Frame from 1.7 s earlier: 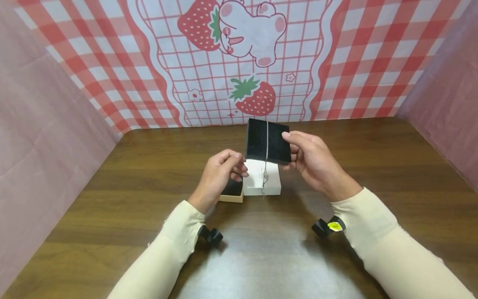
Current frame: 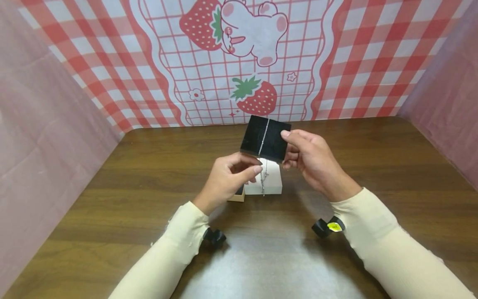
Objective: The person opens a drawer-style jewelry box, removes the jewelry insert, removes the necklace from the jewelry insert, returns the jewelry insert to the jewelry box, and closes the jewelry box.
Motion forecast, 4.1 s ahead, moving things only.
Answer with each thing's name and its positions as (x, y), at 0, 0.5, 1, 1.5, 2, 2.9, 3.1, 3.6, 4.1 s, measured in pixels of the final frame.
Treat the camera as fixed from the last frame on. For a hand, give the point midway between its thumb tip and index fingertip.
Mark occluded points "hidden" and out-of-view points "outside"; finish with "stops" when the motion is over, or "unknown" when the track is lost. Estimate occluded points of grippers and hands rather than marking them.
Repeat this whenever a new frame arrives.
black foam jewelry insert: (266, 140) (265, 140) (266, 140) (268, 140) (269, 143) (268, 147) (268, 148) (267, 152) (265, 156)
silver necklace: (262, 164) (262, 165) (259, 164) (258, 161) (254, 159) (247, 151) (245, 150) (240, 151) (238, 151)
left hand: (264, 167) (264, 168) (261, 166) (256, 162) (251, 158) (239, 149) (236, 147) (231, 144) (230, 143)
right hand: (285, 137) (285, 137) (286, 137) (287, 137) (286, 138) (284, 141) (284, 142) (282, 145) (280, 148)

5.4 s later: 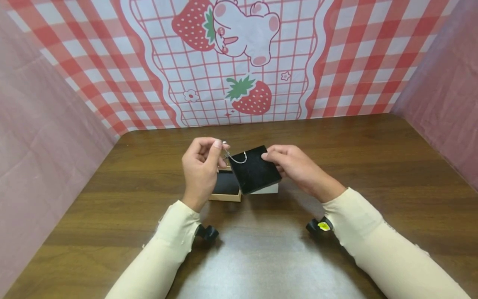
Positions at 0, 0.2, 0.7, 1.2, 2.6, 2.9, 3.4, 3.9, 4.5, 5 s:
black foam jewelry insert: (255, 169) (254, 172) (252, 174) (252, 175) (252, 177) stops
silver necklace: (230, 156) (230, 157) (227, 157) (226, 157) (212, 152) (203, 149) (189, 147) (185, 146) (183, 149) (169, 144)
left hand: (225, 143) (225, 143) (222, 141) (223, 141) (205, 133) (195, 129) (180, 125) (175, 124) (174, 125) (162, 119)
right hand: (268, 160) (266, 163) (264, 165) (263, 166) stops

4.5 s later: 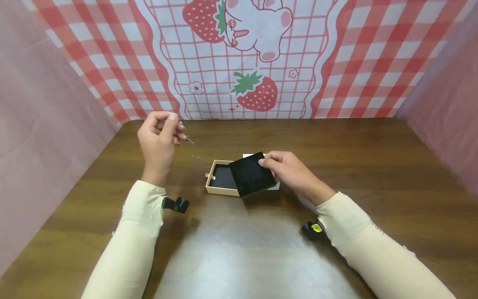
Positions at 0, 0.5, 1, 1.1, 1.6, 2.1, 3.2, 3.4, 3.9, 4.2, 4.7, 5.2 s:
silver necklace: (190, 141) (174, 135) (185, 138) (186, 141) (186, 142) (186, 144) (188, 156) (189, 157) (190, 158) (190, 158) stops
left hand: (181, 116) (169, 109) (182, 114) (183, 115) (182, 117) (183, 120) (186, 131) (187, 133) (188, 136) (190, 137) stops

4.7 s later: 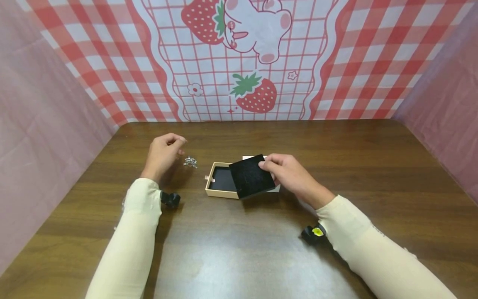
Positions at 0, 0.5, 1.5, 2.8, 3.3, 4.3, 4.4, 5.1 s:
left hand: (190, 141) (192, 141) (209, 143) (219, 156) (219, 161) (222, 163) stops

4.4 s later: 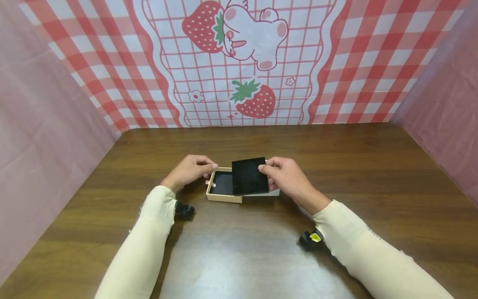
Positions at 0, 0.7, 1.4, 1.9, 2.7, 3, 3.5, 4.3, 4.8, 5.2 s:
black foam jewelry insert: (250, 176) (249, 174) (239, 176) (230, 180) (228, 180) stops
right hand: (265, 170) (263, 163) (253, 163) (243, 168) (238, 176) (236, 178) (242, 173) (242, 177) (242, 181) (241, 182)

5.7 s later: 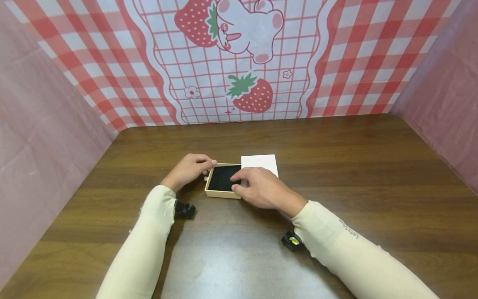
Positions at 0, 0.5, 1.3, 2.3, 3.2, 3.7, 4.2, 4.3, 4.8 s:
black foam jewelry insert: (224, 178) (224, 179) (225, 174) (228, 172) (233, 173) stops
tan jewelry box drawer: (223, 182) (223, 182) (225, 177) (227, 175) (231, 176) (233, 176) stops
left hand: (221, 164) (224, 167) (223, 165) (222, 162) (225, 170) (230, 172) (232, 172) (233, 172) (236, 171)
right hand: (236, 183) (237, 185) (234, 186) (235, 187) (236, 183) (238, 181) (239, 179) (239, 179) (240, 174)

